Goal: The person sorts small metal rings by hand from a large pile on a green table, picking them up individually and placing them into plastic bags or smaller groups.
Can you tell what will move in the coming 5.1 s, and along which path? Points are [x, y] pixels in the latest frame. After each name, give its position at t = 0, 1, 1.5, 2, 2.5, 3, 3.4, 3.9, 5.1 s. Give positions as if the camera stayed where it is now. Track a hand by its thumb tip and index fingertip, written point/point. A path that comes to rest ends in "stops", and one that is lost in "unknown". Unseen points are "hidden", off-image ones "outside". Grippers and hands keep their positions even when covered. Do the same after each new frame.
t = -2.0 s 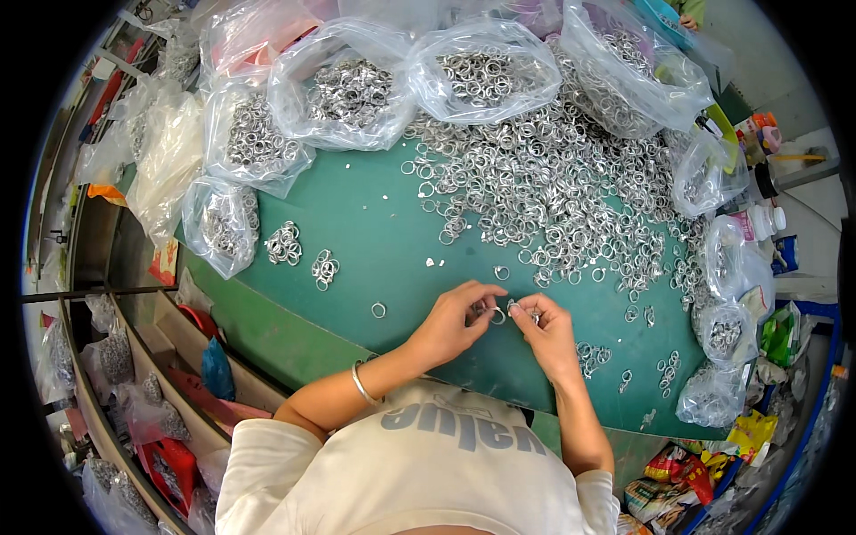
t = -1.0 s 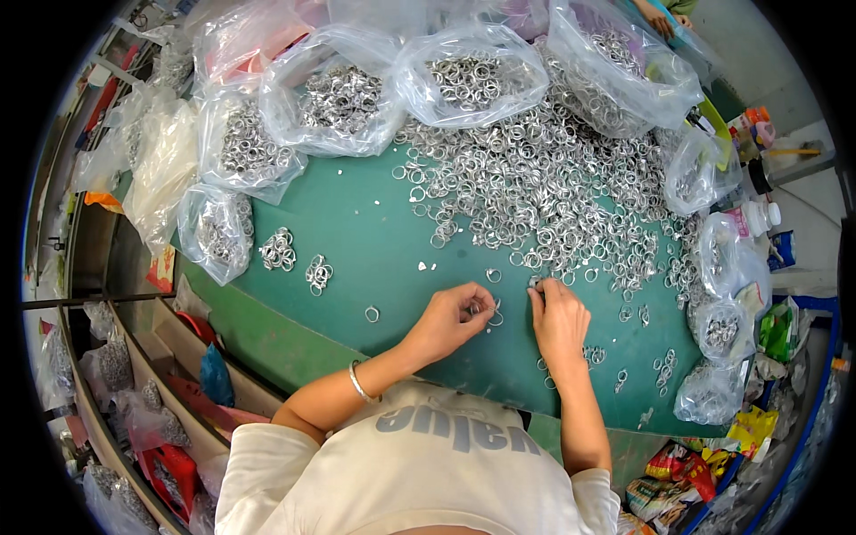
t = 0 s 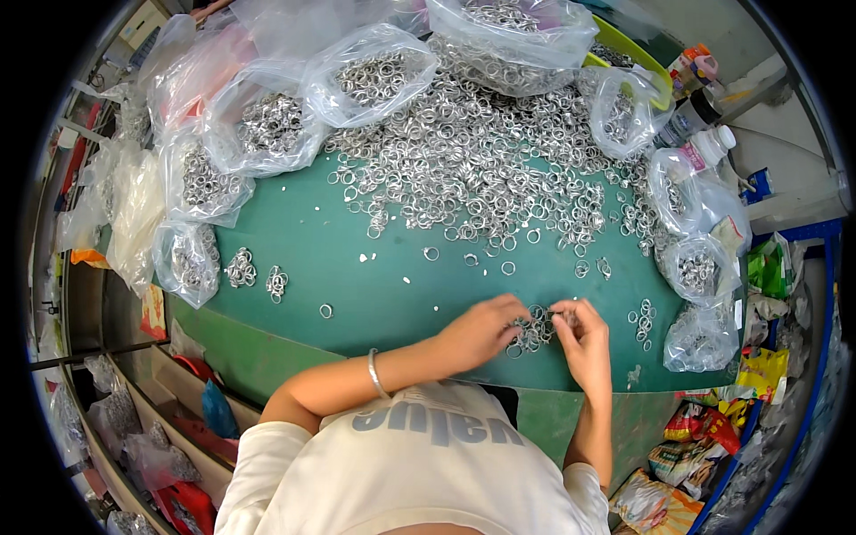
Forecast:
left hand: [517, 328]/[524, 319] [480, 302]/[489, 285] [502, 334]/[533, 301] [486, 299]/[498, 292] [441, 230]/[451, 211] [447, 252]/[454, 238] [435, 292]/[438, 269] [440, 293]/[446, 272] [457, 320]/[472, 305]
right hand: [551, 322]/[552, 309] [515, 305]/[509, 280] [535, 298]/[536, 280] [510, 292]/[512, 280] [473, 265]/[484, 221] [489, 297]/[487, 285] [472, 277]/[472, 259] [501, 262]/[503, 245] [498, 296]/[500, 285]

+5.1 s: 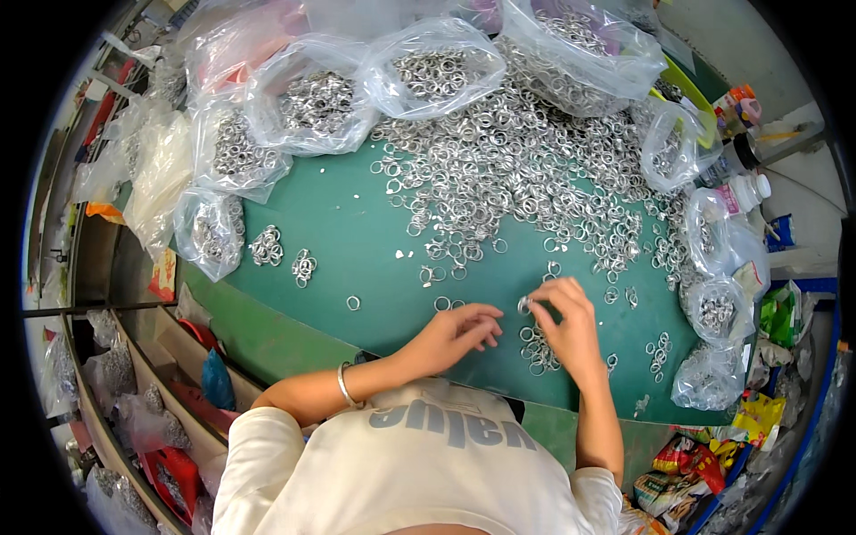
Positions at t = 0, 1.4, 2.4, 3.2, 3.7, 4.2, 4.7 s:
left hand: [485, 328]/[500, 315] [648, 172]/[648, 178] outside outside outside [408, 272]/[417, 239] [425, 264]/[434, 240]
right hand: [529, 310]/[533, 300] [528, 317]/[533, 299] [484, 339]/[490, 325] [449, 328]/[442, 306] [444, 305]/[439, 281] [487, 281]/[488, 265] [485, 276]/[484, 252]

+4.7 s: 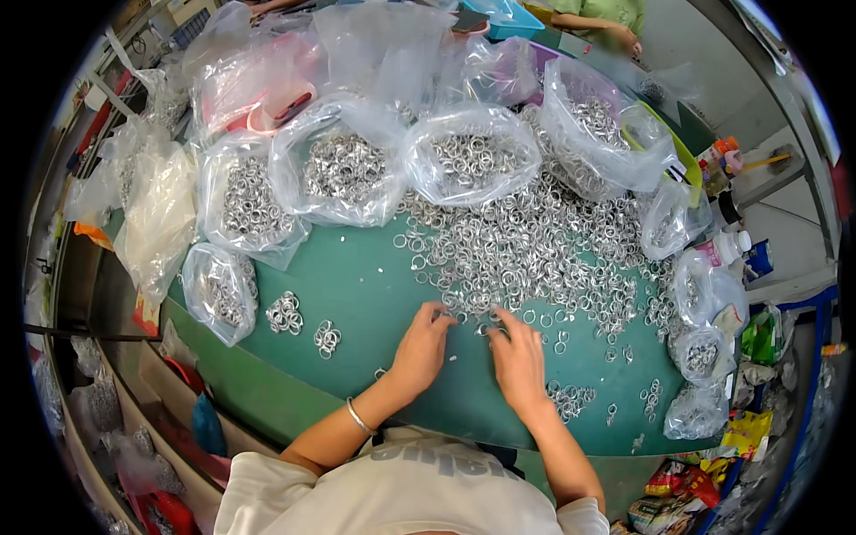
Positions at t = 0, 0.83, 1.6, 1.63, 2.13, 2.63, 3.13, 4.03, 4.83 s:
left hand: [444, 334]/[453, 312] [481, 342]/[488, 325] [493, 352]/[499, 338] [491, 351]/[497, 338] [509, 354]/[526, 328] [468, 329]/[477, 320] [468, 325]/[480, 311] [467, 366]/[478, 353] [416, 386]/[429, 374]
right hand: [500, 345]/[500, 323] [507, 337]/[516, 321] [594, 342]/[593, 341] [619, 335]/[615, 336] [544, 341]/[558, 315] [561, 326]/[566, 320] [522, 343]/[528, 334] [515, 347]/[521, 342] [517, 337]/[519, 324]

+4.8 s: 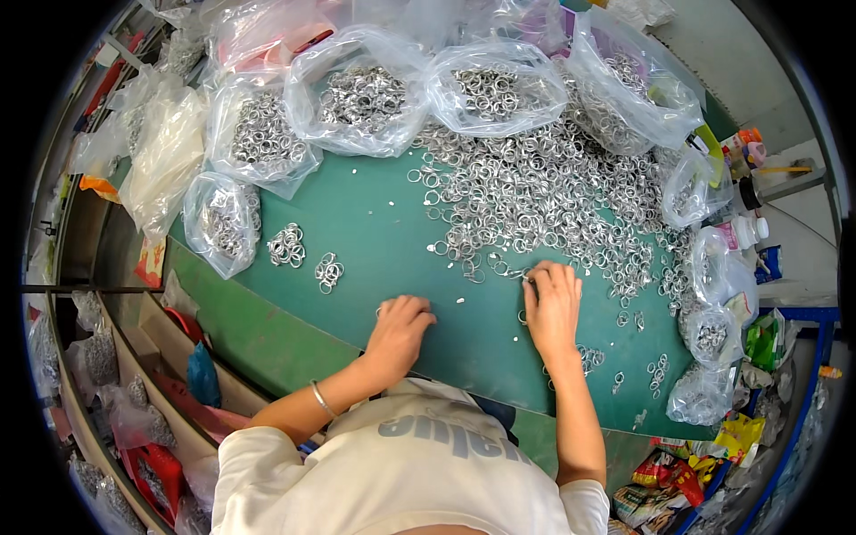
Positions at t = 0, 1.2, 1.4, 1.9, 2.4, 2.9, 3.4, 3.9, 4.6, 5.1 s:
silver metal ring: hidden [516, 291] [520, 297] [513, 312] hidden hidden hidden hidden hidden hidden
silver metal ring: hidden hidden hidden hidden [525, 319] [521, 317] [521, 317] [515, 317] [573, 351] hidden
left hand: [419, 331]/[433, 319] [474, 305]/[483, 279] [497, 317]/[503, 289] [502, 313]/[507, 302] [593, 92]/[596, 86] outside [474, 287]/[494, 262] [462, 338]/[469, 310] [541, 374]/[565, 357] [484, 293]/[494, 277]
right hand: [528, 287]/[531, 273] [524, 294]/[522, 291] [525, 298]/[521, 294] [524, 311]/[521, 302] [537, 324]/[536, 314] [554, 316]/[556, 305] [551, 343]/[559, 330] [511, 328]/[522, 311] [573, 359]/[579, 345] [563, 337]/[566, 335]

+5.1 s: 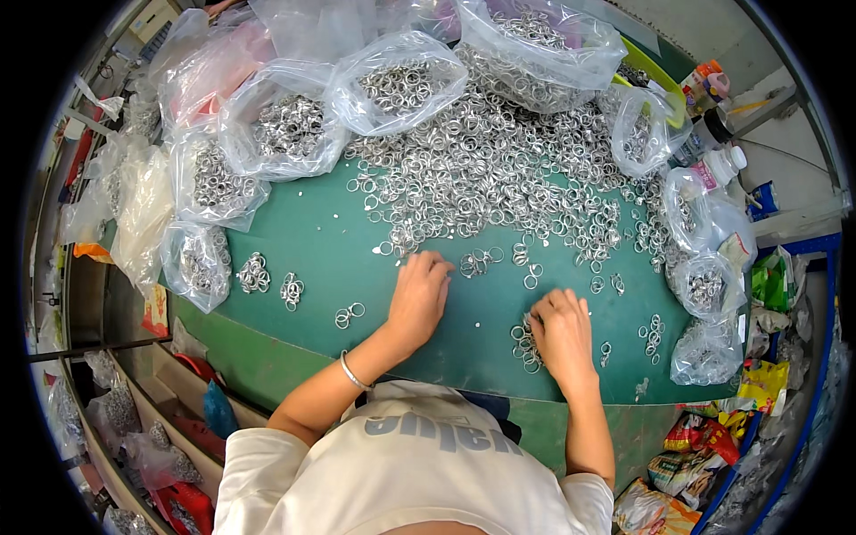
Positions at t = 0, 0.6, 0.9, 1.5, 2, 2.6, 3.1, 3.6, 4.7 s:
silver metal ring: hidden hidden hidden [474, 299] [288, 281] hidden hidden hidden hidden
left hand: [445, 285]/[450, 267] [488, 285]/[495, 264] [478, 266]/[483, 252] [467, 298]/[476, 288] [289, 287]/[288, 279] [337, 287]/[338, 270] [469, 275]/[474, 244] [457, 266]/[468, 248] [472, 278]/[481, 269]
right hand: [535, 316]/[537, 313] [553, 269]/[554, 265] [526, 261]/[530, 250] [522, 278]/[525, 275] [531, 265]/[537, 251] [486, 309]/[485, 300] [516, 281]/[517, 266] [545, 329]/[550, 323] [495, 284]/[494, 276]

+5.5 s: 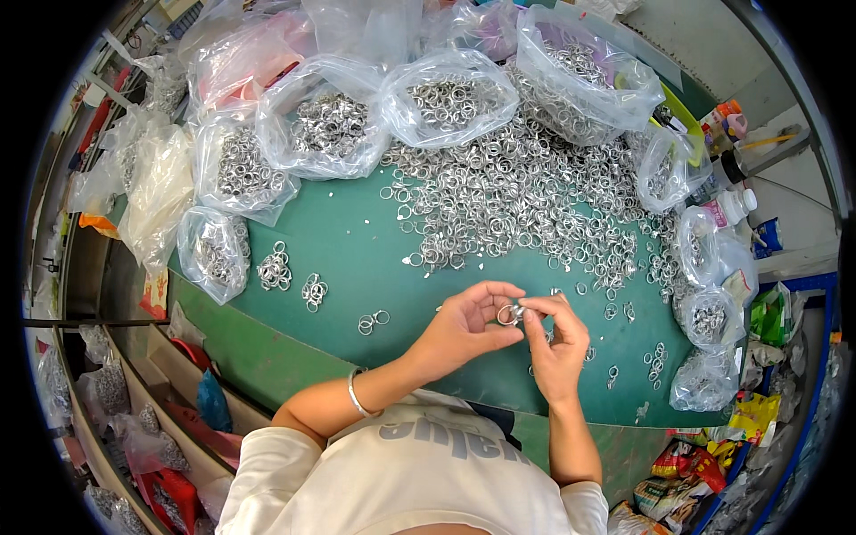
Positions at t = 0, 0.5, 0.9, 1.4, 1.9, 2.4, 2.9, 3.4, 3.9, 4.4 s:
silver metal ring: [507, 316] [508, 317] [514, 314] [516, 310] [515, 314] [505, 305] [487, 322] [502, 315] [515, 308] [524, 311]
silver metal ring: [519, 312] [516, 316] [519, 316] [522, 314] [525, 314] [515, 334] [595, 358] hidden hidden hidden
left hand: [512, 328]/[520, 294] [503, 324]/[508, 305] [507, 319]/[502, 308] [508, 326]/[511, 305] [503, 320]/[505, 308] [494, 306]/[499, 305] [487, 321]/[500, 317] [505, 318]/[514, 308] [515, 317]/[521, 299] [522, 324]/[529, 303]
right hand: [524, 313]/[523, 303] [522, 319]/[520, 309] [526, 317]/[526, 308] [527, 318]/[531, 316] [529, 316]/[531, 303] [529, 330]/[524, 324] [598, 354]/[598, 349] [704, 274]/[710, 265] [551, 305]/[562, 292] [549, 309]/[556, 308]

